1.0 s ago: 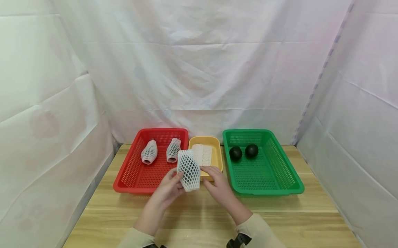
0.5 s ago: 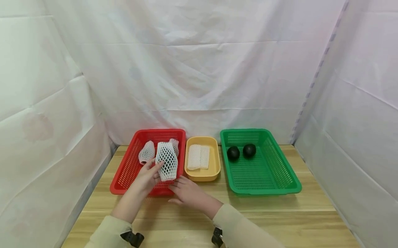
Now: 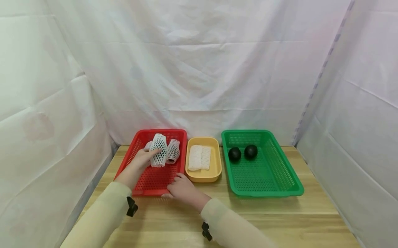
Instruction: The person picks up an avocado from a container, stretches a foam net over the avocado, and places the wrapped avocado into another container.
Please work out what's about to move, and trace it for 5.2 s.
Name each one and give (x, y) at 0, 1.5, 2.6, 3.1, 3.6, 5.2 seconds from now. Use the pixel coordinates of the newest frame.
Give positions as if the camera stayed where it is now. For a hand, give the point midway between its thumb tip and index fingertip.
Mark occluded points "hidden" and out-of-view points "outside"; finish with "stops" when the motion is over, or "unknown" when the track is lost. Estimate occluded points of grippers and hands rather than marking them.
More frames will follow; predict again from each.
left hand: (157, 150) (161, 148) (156, 144) (157, 151) (156, 151) (157, 139)

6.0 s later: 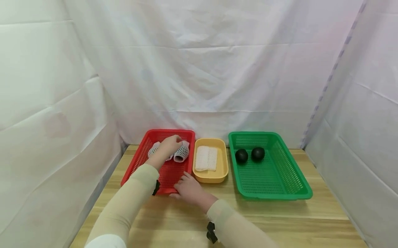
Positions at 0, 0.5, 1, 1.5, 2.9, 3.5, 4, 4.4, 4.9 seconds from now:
left hand: (181, 142) (193, 146) (216, 154) (250, 185) (249, 200) stops
right hand: (172, 195) (184, 184) (213, 162) (237, 157) (255, 155) (253, 158) (254, 158) (253, 145) (259, 141)

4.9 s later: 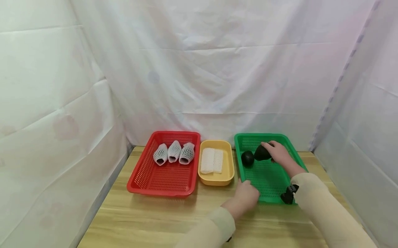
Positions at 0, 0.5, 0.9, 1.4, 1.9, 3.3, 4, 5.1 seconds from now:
dark green avocado: (263, 152) (263, 157) (248, 172) (230, 187) (217, 193) stops
left hand: (256, 201) (264, 197) (241, 176) (221, 185) (209, 190) (209, 197) (208, 193) (206, 192)
right hand: (266, 143) (266, 149) (253, 163) (233, 181) (222, 189) (223, 195) stops

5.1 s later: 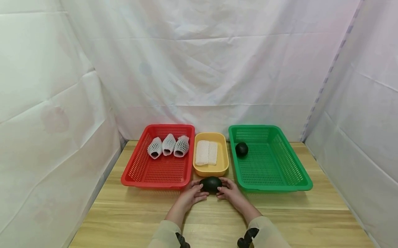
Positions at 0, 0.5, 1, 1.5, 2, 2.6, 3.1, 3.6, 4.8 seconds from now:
left hand: (202, 184) (201, 184) (200, 186) (201, 185) (201, 185) (201, 186) (205, 189) (206, 191) (202, 195)
right hand: (219, 184) (218, 184) (218, 185) (219, 184) (219, 184) (219, 184) (219, 185) (221, 183) (213, 191)

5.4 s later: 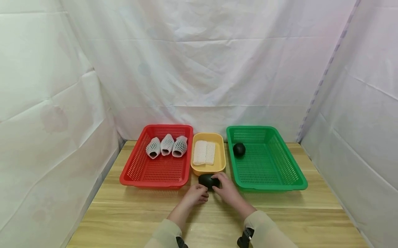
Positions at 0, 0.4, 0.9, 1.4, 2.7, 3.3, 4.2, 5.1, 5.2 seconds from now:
white foam net sleeve: (200, 153) (200, 153) (200, 153) (200, 151) (207, 148) (209, 148) (200, 167) (191, 174) (191, 174)
left hand: (207, 191) (208, 187) (205, 173) (207, 170) (208, 157) (204, 158) (203, 172) (199, 177) (198, 178)
right hand: (212, 184) (211, 180) (210, 175) (211, 178) (212, 172) (214, 170) (208, 170) (210, 180) (211, 180)

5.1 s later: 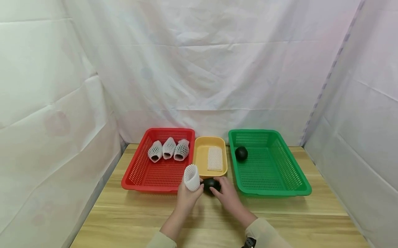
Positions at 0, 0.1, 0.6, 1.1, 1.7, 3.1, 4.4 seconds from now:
dark green avocado: (211, 186) (211, 186) (211, 186) (214, 192) (231, 178) (216, 182) (210, 180)
white foam net sleeve: (192, 178) (192, 178) (196, 181) (201, 179) (201, 180) (204, 184) (205, 181)
right hand: (212, 185) (213, 185) (210, 187) (213, 193) (233, 177) (216, 183) (217, 182)

